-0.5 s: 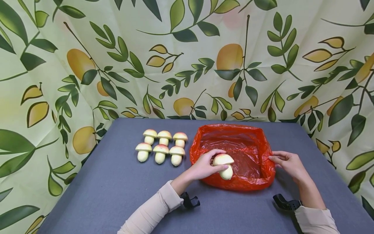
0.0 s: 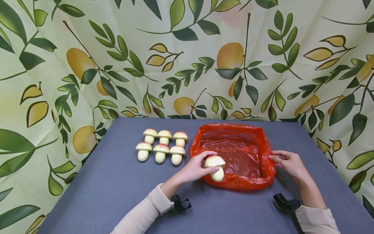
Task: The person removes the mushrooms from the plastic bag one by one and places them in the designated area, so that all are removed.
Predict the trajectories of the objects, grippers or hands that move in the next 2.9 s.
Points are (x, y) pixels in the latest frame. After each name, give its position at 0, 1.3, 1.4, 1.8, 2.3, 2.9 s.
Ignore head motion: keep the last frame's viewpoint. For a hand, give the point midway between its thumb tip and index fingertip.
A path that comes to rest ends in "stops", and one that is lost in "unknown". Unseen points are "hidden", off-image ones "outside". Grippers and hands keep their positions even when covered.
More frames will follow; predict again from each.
cream mushroom with red-tinged cap: (216, 167) (184, 173) (183, 174) (178, 175) (173, 176) (171, 174)
left hand: (220, 163) (189, 169) (188, 170) (184, 171) (179, 172) (175, 171)

